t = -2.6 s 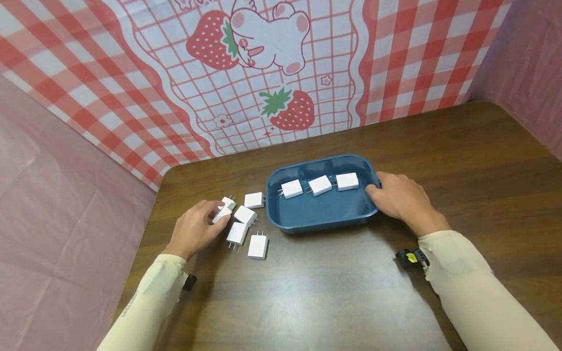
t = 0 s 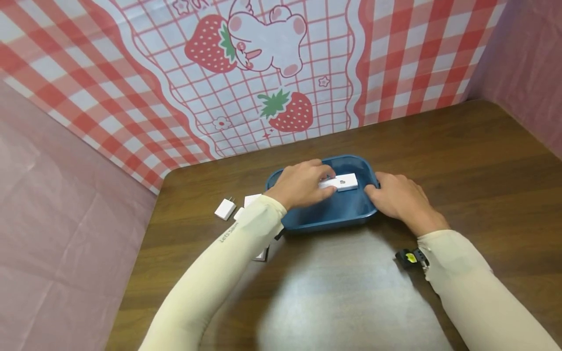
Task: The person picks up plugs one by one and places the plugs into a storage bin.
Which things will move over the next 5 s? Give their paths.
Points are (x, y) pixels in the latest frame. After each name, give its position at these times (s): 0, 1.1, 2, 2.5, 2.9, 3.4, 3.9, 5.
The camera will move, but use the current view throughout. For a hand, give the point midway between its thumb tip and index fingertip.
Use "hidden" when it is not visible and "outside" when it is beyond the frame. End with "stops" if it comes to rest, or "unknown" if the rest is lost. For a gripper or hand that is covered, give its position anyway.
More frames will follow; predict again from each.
left hand: (339, 183) (328, 175) (280, 177) (262, 184) (251, 192) (239, 199) (231, 202) (233, 205)

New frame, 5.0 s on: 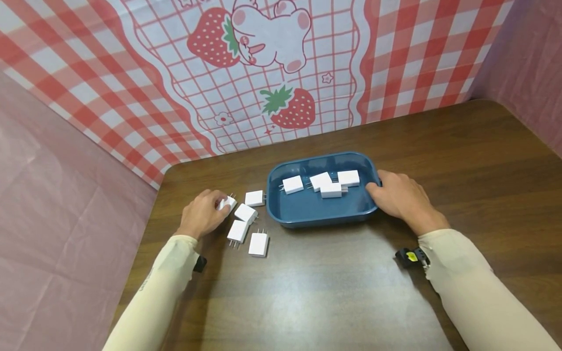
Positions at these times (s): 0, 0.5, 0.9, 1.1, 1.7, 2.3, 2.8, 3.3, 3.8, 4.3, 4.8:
white charger plug: (227, 204) (227, 204) (227, 204) (227, 204) (224, 206) (221, 206) (221, 202) (224, 199) (238, 192) (255, 185) (278, 186)
left hand: (234, 201) (235, 200) (236, 201) (236, 202) (233, 204) (230, 203) (231, 199) (232, 196) (245, 189) (262, 185) (284, 184)

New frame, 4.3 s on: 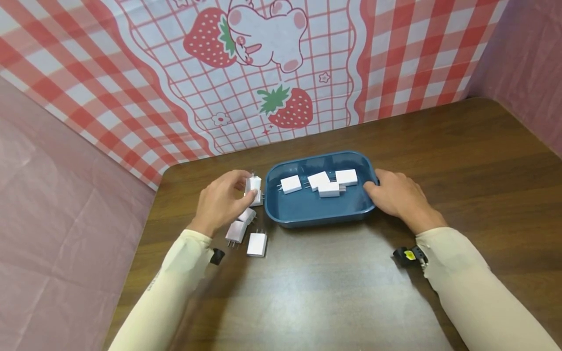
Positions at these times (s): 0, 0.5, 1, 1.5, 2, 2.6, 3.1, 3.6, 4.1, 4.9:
white charger plug: (253, 185) (276, 186) (287, 191) (290, 200) stops
left hand: (259, 185) (282, 184) (294, 188) (291, 185) (275, 178) (253, 186) (247, 198) (239, 216) (240, 220) (245, 226)

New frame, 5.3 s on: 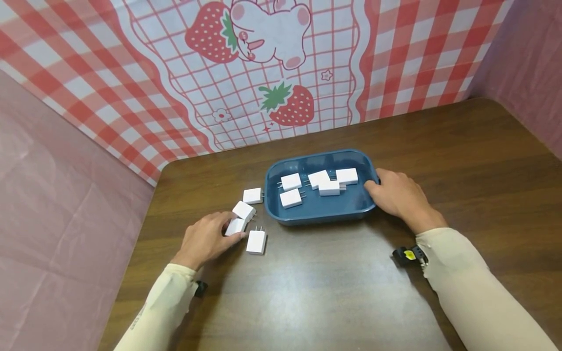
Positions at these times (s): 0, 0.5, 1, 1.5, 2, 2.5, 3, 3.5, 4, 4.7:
white charger plug: (235, 227) (234, 229) (232, 229) (230, 225) (230, 222) (238, 218) (250, 211) (270, 197) (291, 189) (334, 182)
left hand: (246, 225) (244, 226) (241, 226) (236, 223) (235, 220) (245, 215) (257, 208) (278, 195) (299, 186) (341, 180)

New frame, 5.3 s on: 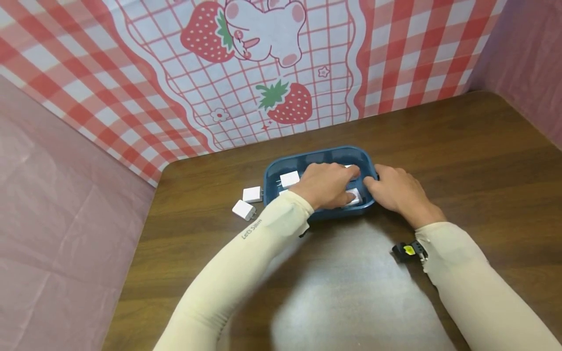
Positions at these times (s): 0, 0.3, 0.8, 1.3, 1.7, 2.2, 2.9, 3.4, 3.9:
left hand: (361, 185) (363, 183) (348, 178) (316, 166) (275, 163) (254, 175) (250, 190) (257, 191) (257, 193)

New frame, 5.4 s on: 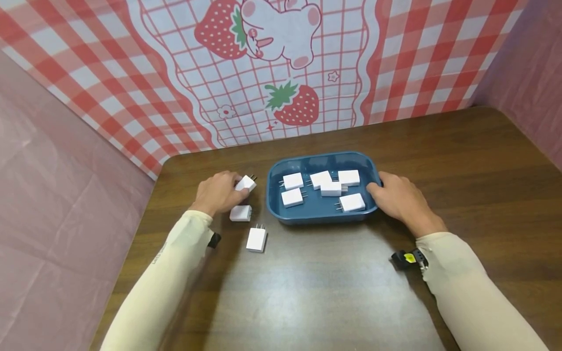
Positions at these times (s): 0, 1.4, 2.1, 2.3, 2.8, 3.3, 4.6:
white charger plug: (246, 184) (274, 173) (300, 179) (304, 181) (312, 183) (321, 186) (324, 204)
left hand: (251, 186) (279, 177) (303, 182) (308, 183) (317, 183) (324, 186) (323, 188)

